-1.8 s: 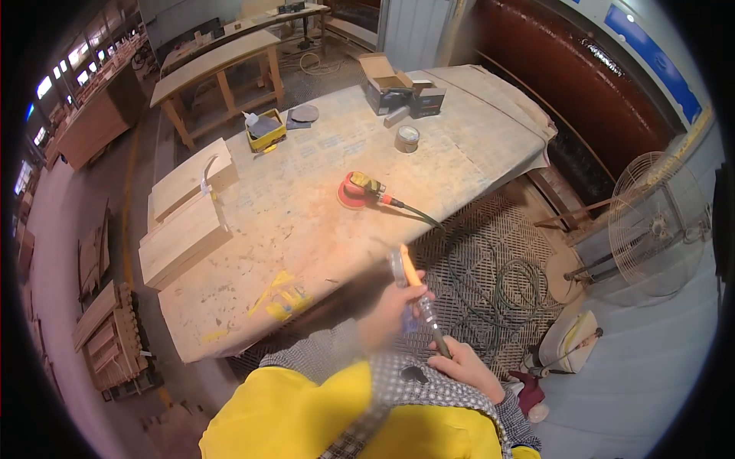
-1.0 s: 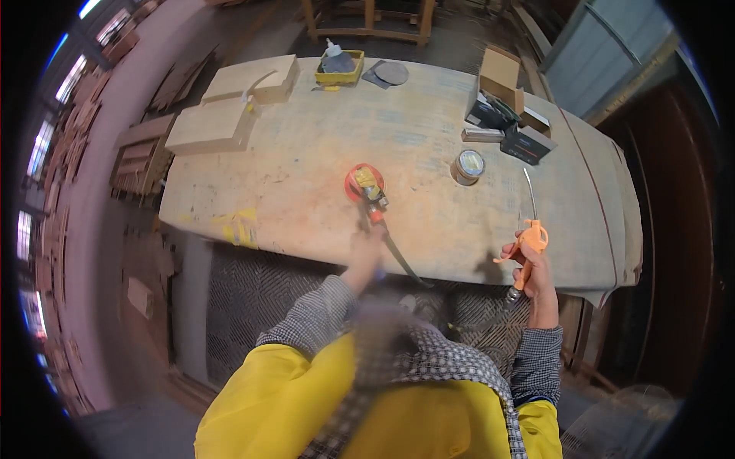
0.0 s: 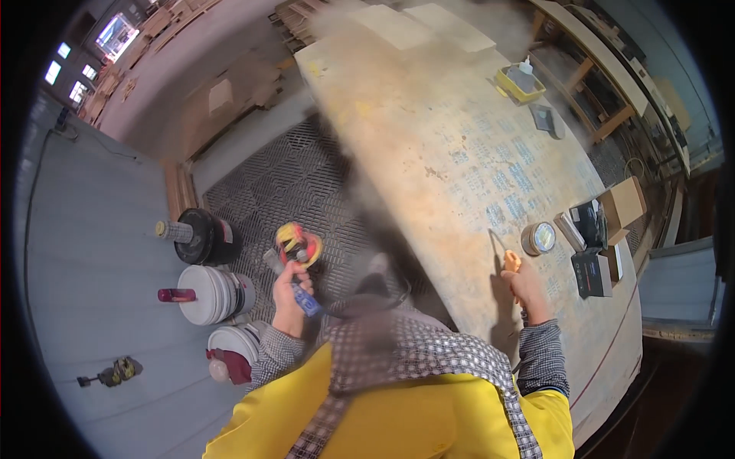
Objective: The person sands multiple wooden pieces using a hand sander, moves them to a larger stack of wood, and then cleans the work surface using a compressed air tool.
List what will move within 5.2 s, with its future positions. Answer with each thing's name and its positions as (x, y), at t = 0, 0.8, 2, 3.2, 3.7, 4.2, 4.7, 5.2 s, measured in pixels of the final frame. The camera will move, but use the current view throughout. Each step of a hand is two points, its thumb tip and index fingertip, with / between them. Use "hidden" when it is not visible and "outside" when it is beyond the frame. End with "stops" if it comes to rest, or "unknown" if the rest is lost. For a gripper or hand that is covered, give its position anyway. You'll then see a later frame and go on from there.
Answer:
red and yellow pneumatic sander: (297, 246) hidden hidden (304, 287) (302, 285) (300, 301) (310, 274) (319, 249)
orange air blow gun: (511, 265) (436, 231) (360, 241) (485, 346) (512, 361) (468, 288) (427, 279) (455, 346)
blue-handled metal scraper: (293, 286) hidden hidden hidden (297, 303) hidden hidden hidden
left hand: (287, 262)/(298, 271) (314, 342)/(317, 341) (295, 333)/(303, 336) (295, 287)/(298, 296) (297, 285)/(299, 293) (295, 298)/(302, 304) (300, 300)/(302, 296) (297, 241)/(301, 244)
right hand: (508, 275)/(513, 264) (429, 246)/(441, 232) (357, 262)/(350, 242) (476, 358)/(475, 341) (505, 367)/(506, 353) (456, 302)/(458, 282) (421, 289)/(420, 267) (443, 347)/(455, 342)

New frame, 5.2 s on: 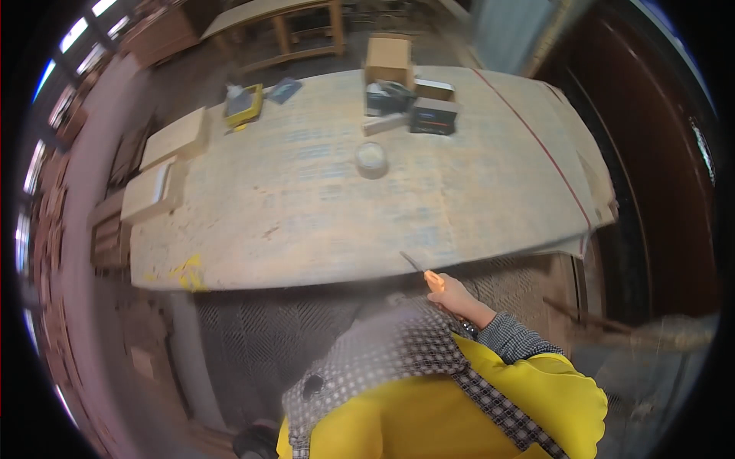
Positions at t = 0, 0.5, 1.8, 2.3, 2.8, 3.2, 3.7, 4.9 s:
red and yellow pneumatic sander: (301, 360) (284, 343) (309, 365) (309, 392) (300, 405) hidden hidden (183, 379)
orange air blow gun: (434, 282) (511, 271) (459, 264) (353, 268) (304, 281) (281, 242) (263, 224) (142, 277)
blue-handled metal scraper: hidden hidden (315, 378) (319, 398) hidden hidden hidden hidden
left hand: (288, 374)/(292, 372) (280, 336)/(284, 336) (303, 371)/(309, 372) (305, 394)/(306, 388) (301, 403)/(304, 400) (294, 405)/(301, 400) (251, 397)/(257, 394) (183, 377)/(185, 375)
right hand: (429, 294)/(430, 281) (501, 279)/(509, 275) (459, 279)/(451, 269) (357, 285)/(349, 273) (310, 297)/(304, 281) (283, 257)/(286, 238) (259, 239)/(265, 225) (141, 289)/(143, 273)

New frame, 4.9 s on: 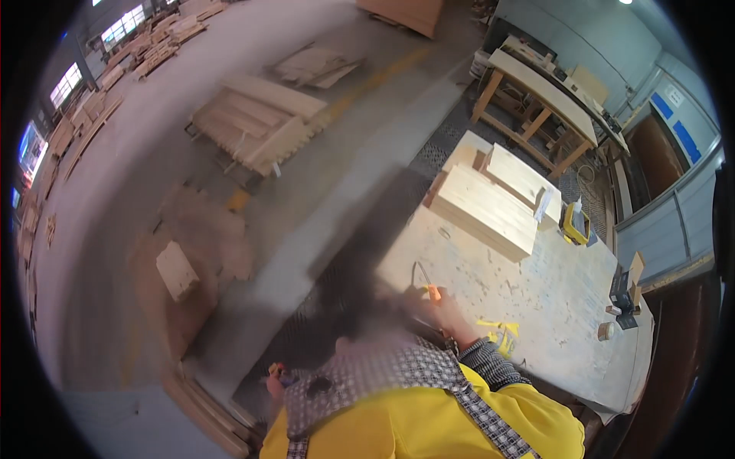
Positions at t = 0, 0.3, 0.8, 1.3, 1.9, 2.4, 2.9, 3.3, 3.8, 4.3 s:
orange air blow gun: (433, 295) (451, 239) (488, 212) (457, 313) (444, 379) (476, 445) (426, 399) (434, 365) (332, 291) hidden
left hand: (280, 370)/(282, 368) (273, 351)/(275, 349) (272, 311)/(274, 312) (280, 274)/(282, 275) (279, 273)/(281, 276) (292, 267)/(291, 272) (291, 291)/(299, 286) (310, 289)/(313, 284) (303, 303)/(301, 302) (302, 296)/(299, 294)
right hand: (421, 307)/(428, 287) (441, 242)/(450, 233) (482, 208)/(488, 206) (449, 310)/(450, 301) (432, 375)/(435, 375) (477, 440)/(474, 442) (410, 401)/(411, 396) (408, 371)/(411, 376) (317, 301)/(319, 304) (427, 385)/(427, 385)

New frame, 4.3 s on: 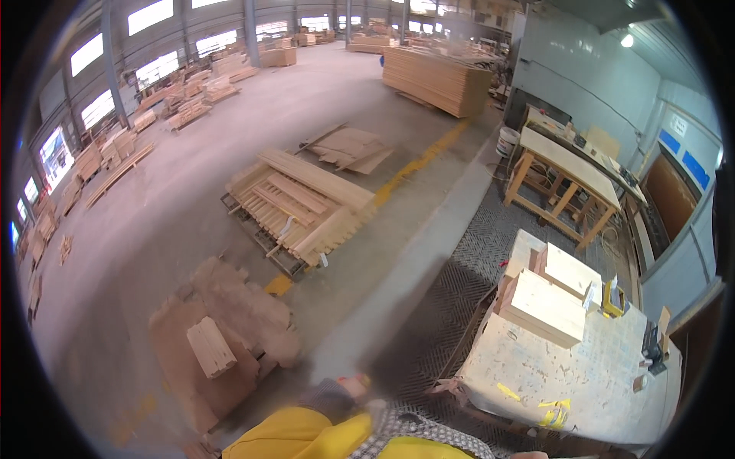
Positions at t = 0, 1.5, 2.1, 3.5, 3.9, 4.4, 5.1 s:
red and yellow pneumatic sander: hidden (363, 373) (434, 363) (562, 377) (631, 387) (592, 370) (594, 368)
orange air blow gun: hidden (583, 454) (601, 376) (610, 378) stops
blue-handled metal scraper: hidden (359, 384) (429, 397) (521, 403) (534, 378) (535, 377) (561, 367)
left hand: (366, 394)/(360, 391) (360, 367)/(366, 369) (431, 382)/(434, 395) (528, 389)/(529, 401) (542, 365)/(540, 378) (537, 361)/(540, 368) (564, 368)/(563, 361)
right hand: (502, 458)/(500, 458) (588, 446)/(588, 443) (607, 374)/(608, 367) (563, 383)/(572, 374) (632, 395)/(637, 375) (595, 378)/(597, 359) (560, 373)/(561, 354)

